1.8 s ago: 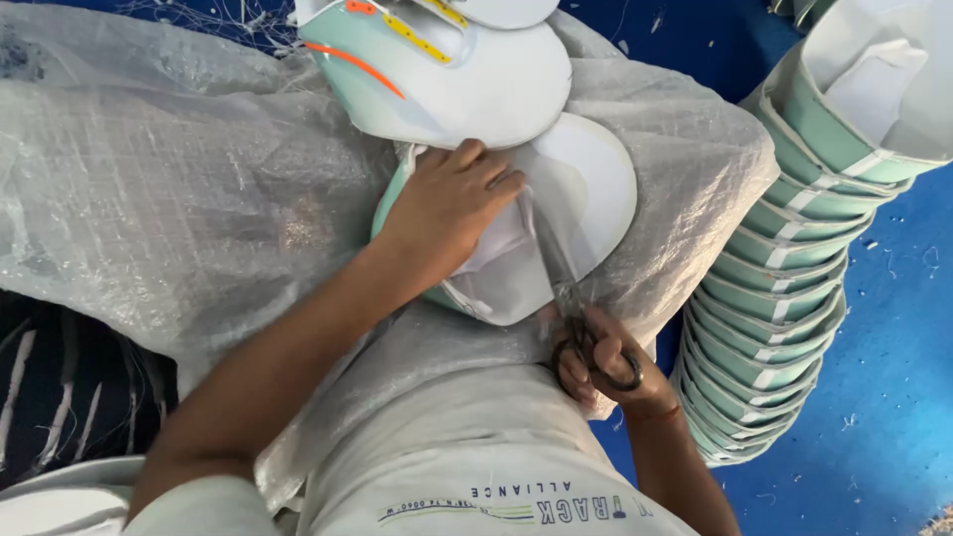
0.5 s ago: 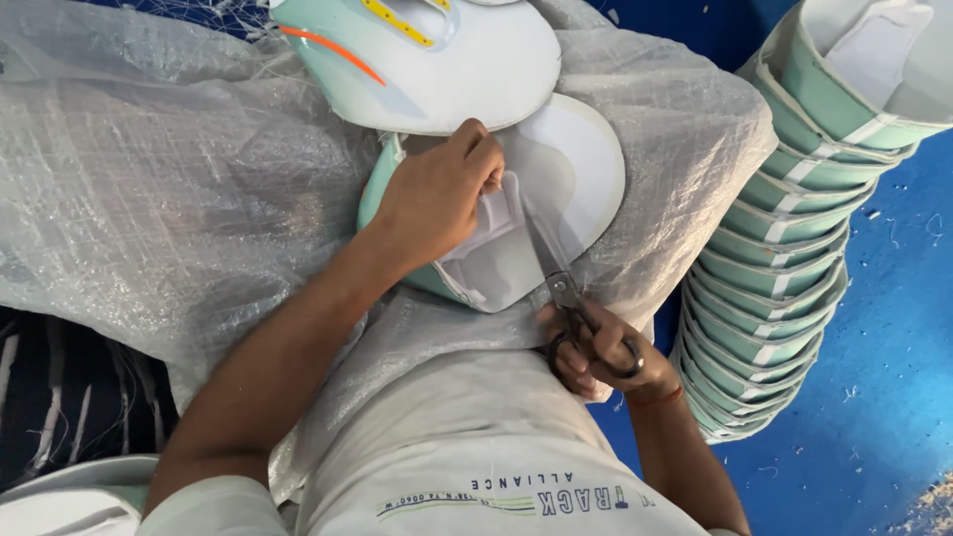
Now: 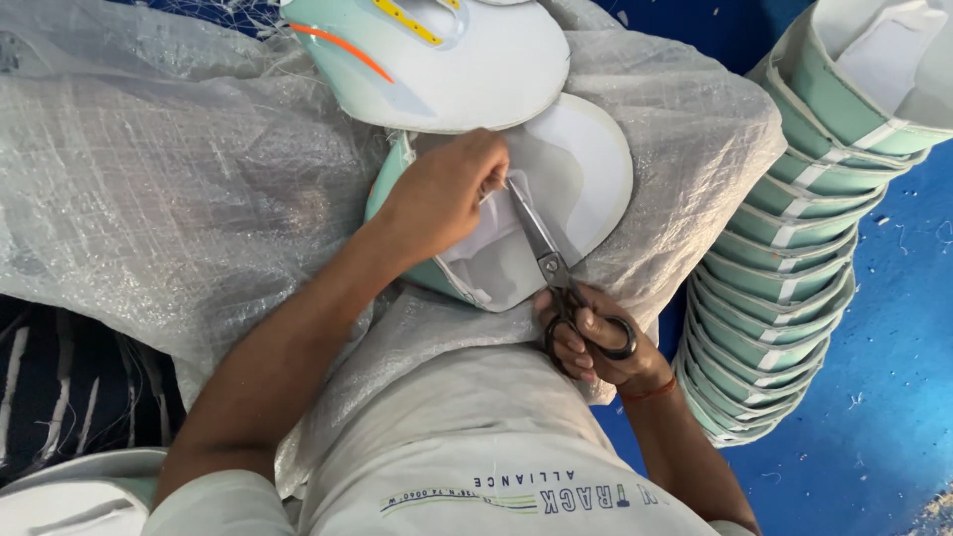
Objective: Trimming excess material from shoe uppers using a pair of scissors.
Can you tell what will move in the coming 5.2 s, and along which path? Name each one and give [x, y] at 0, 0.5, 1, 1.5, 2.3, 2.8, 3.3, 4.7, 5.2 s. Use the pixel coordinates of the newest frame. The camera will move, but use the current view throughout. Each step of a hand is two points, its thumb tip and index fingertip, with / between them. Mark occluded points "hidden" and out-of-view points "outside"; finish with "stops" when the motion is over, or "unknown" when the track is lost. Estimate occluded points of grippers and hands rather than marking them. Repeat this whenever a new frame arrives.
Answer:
large metal scissors: [555, 272] [556, 273] [647, 302] [750, 208] [780, 118] [818, 145] [825, 125] [600, 297] [589, 304]
mint and white shoe upper: [514, 205] [489, 197] [481, 195] [548, 175] [567, 173] [604, 142] [598, 127] [586, 89] [585, 87]
left hand: [477, 188]/[494, 177] [260, 113]/[233, 67] [429, 213]/[429, 209] [532, 283]/[558, 225] [570, 328]/[572, 222] [482, 205]/[492, 209] [555, 251]/[554, 207] [587, 209]/[588, 175] [583, 181]/[576, 174]
right hand: [590, 314]/[542, 307] [596, 328]/[541, 308] [611, 354]/[604, 272] [632, 258]/[652, 204] [707, 180]/[710, 144] [716, 190]/[745, 136] [716, 178]/[751, 138] [634, 385]/[561, 308] [614, 391]/[552, 313]

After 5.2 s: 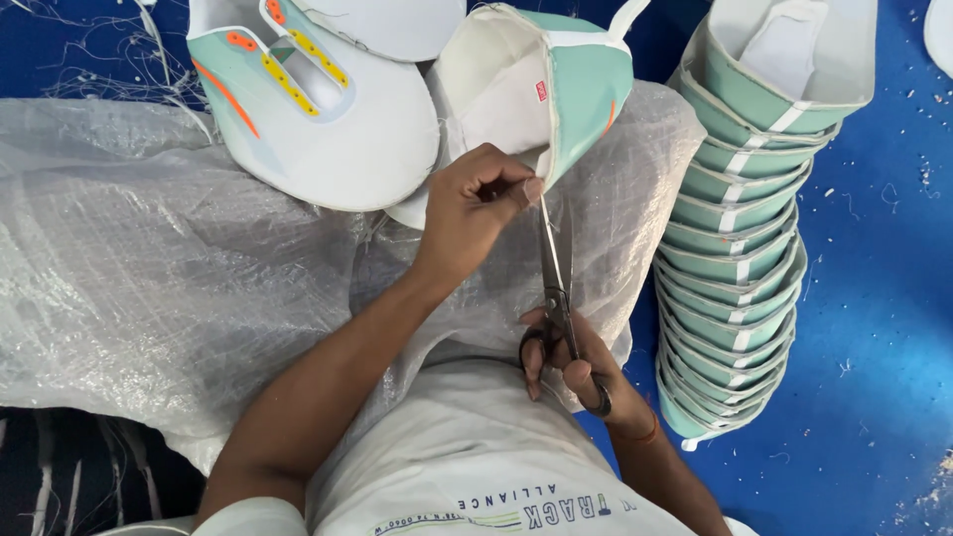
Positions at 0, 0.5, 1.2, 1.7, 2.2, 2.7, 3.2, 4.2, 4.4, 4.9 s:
large metal scissors: [557, 301] [550, 301] [564, 275] [677, 224] [912, 43] [493, 135] [500, 309] [480, 278] [487, 277] [487, 288]
mint and white shoe upper: [529, 104] [515, 103] [526, 105] [523, 98] [600, 147] [173, 365] [205, 353] [176, 337] [162, 307] [224, 328]
left hand: [536, 187]/[529, 182] [486, 209]/[504, 177] [495, 212]/[514, 186] [520, 217]/[515, 181] [332, 120]/[327, 96] [356, 315]/[318, 260] [207, 91]/[167, 25] [319, 232]/[302, 191] [334, 251]/[322, 213] [336, 275]/[330, 235]
right hand: [588, 378]/[525, 316] [579, 367]/[527, 319] [551, 318]/[541, 298] [585, 255]/[640, 228] [750, 151]/[816, 112] [449, 254]/[450, 180] [593, 312]/[491, 378] [564, 315]/[466, 325] [541, 332]/[478, 319] [595, 312]/[475, 333]

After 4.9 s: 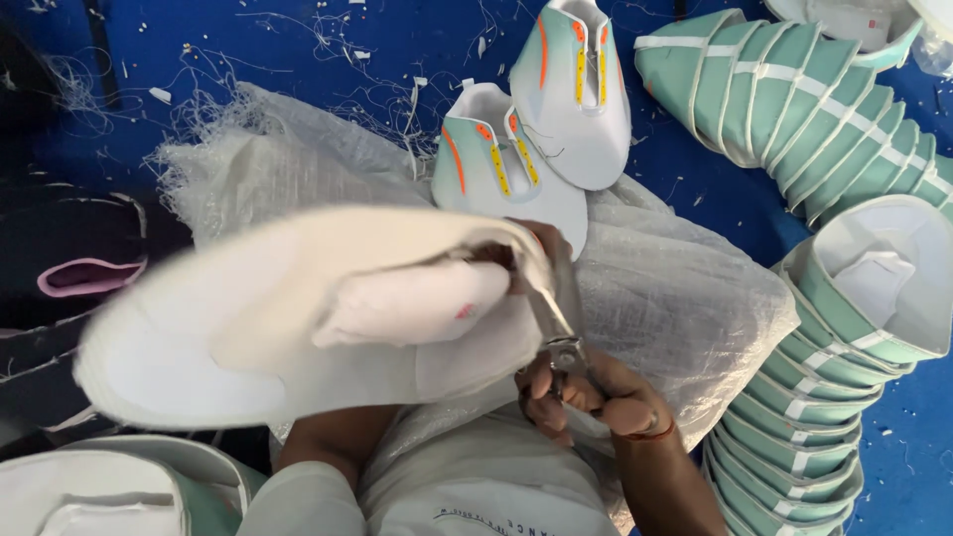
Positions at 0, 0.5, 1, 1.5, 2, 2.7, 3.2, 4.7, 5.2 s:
large metal scissors: [563, 354] [598, 361] [636, 306] [739, 319] [809, 368] [810, 372] [797, 374] [773, 386] [823, 391]
mint and white shoe upper: [328, 316] [377, 248] [394, 227] [547, 343] [696, 337] [675, 337] [682, 340] [687, 333] [691, 338]
left hand: [425, 310]/[435, 278] [452, 273]/[472, 227] [491, 260]/[519, 198] [543, 195]/[565, 199] [681, 353]/[713, 323] [509, 173]/[499, 147] [736, 336]/[754, 294] [612, 292]/[626, 287] [637, 268]/[647, 263]
right hand: [646, 402]/[538, 388] [644, 406]/[567, 394] [650, 380]/[604, 341] [657, 327]/[710, 316] [758, 387]/[811, 389] [761, 394]/[807, 396] [745, 395]/[797, 393] [703, 400]/[748, 386] [735, 402]/[782, 386]

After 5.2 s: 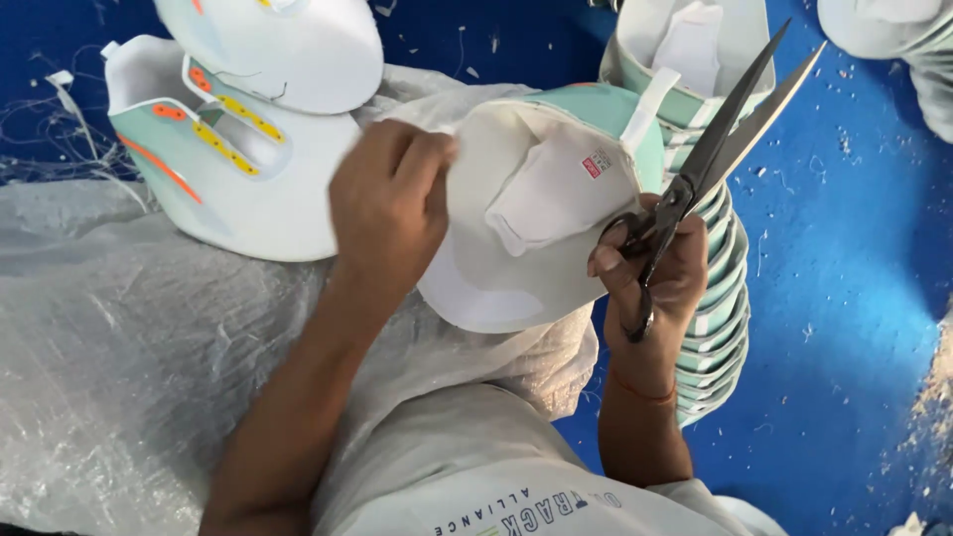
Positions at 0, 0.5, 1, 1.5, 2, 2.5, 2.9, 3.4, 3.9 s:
large metal scissors: [677, 198] [695, 218] [505, 276] [490, 286] [498, 313] [520, 295] [678, 206] [609, 189] [859, 211]
mint and white shoe upper: [536, 205] [546, 207] [547, 196] [550, 192] [546, 186] [541, 187] [514, 193] [505, 188] [560, 172]
left hand: [443, 157]/[447, 148] [528, 211]/[538, 179] [434, 309]/[446, 246] [417, 241]/[418, 239] [410, 234]/[407, 232] [395, 253]/[396, 236] [328, 200]/[301, 178] [418, 213]/[422, 200] [267, 221]/[261, 213]
right hand: [602, 253]/[641, 210] [627, 257]/[663, 211] [497, 328]/[504, 284] [518, 324]/[477, 315] [559, 316]/[492, 357] [514, 364]/[498, 331] [621, 228]/[667, 189] [567, 231]/[599, 205] [736, 222]/[777, 201]

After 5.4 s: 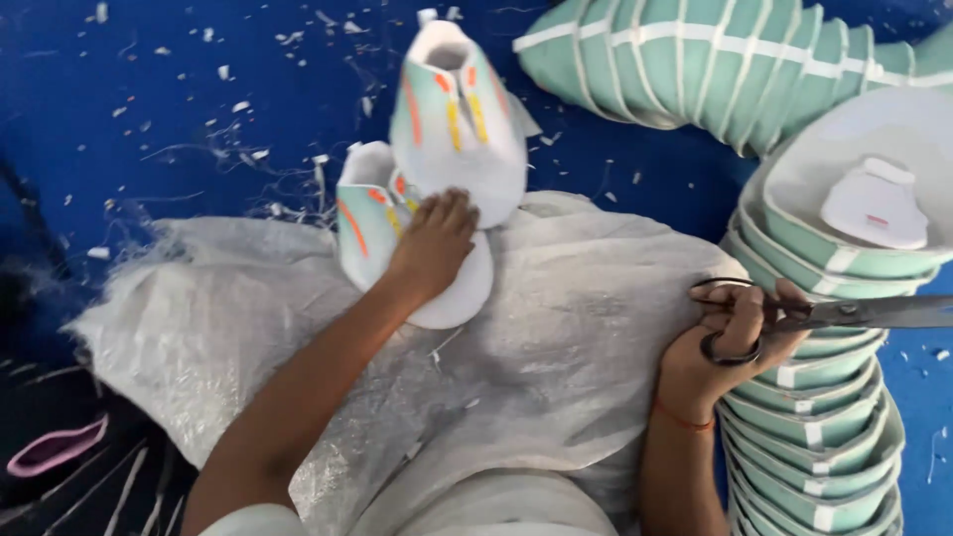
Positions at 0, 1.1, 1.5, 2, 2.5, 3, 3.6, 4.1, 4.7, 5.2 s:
large metal scissors: [834, 313] [731, 288] [606, 344] [533, 388] [523, 373] [509, 363] [509, 366] [509, 371] [543, 385] [538, 366]
mint and white shoe upper with orange stripes: [410, 246] [490, 277] [510, 306] [502, 285] [504, 276] [509, 278] [484, 278] stops
mint and white shoe upper with orange stripes: [459, 127] [421, 197] [398, 240] [353, 226] stops
left hand: [469, 246]/[465, 206] [416, 206]/[426, 155] [447, 281]/[456, 258] [459, 322]/[466, 315] [437, 308]/[443, 295] [444, 314]/[447, 308] [466, 301]/[492, 277] [496, 304]/[494, 295] [486, 304]/[488, 292] [489, 298]/[483, 292]
right hand: [751, 293]/[779, 281] [640, 306]/[694, 267] [576, 373]/[598, 332] [566, 431]/[529, 411] [532, 413]/[523, 403] [533, 392]/[512, 394] [516, 412]/[512, 402] [515, 416]/[512, 405] [551, 431]/[530, 399] [547, 417]/[530, 395]

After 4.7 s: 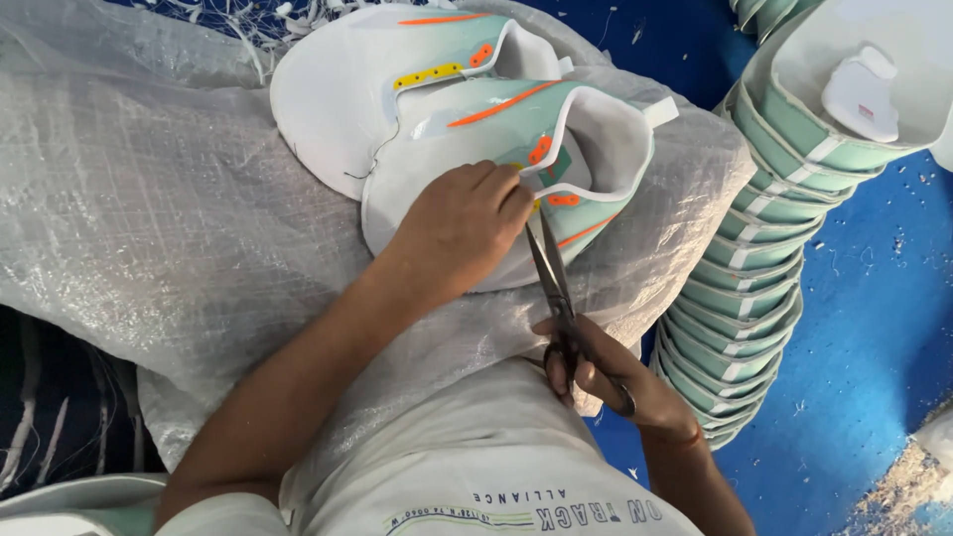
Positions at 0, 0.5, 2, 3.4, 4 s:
large metal scissors: [563, 316] [557, 294] [577, 277] [541, 269] [538, 284]
mint and white shoe upper with orange stripes: [506, 179] [506, 178] [499, 179] [499, 174] [490, 168]
left hand: [512, 219]/[519, 204] [519, 212]/[516, 205] [485, 171]/[484, 166] [476, 172]/[492, 162] [476, 167]/[481, 161]
right hand: [579, 369]/[537, 327] [571, 352]/[538, 323] [560, 319]/[555, 240] [552, 320]/[523, 284] [546, 348]/[511, 282]

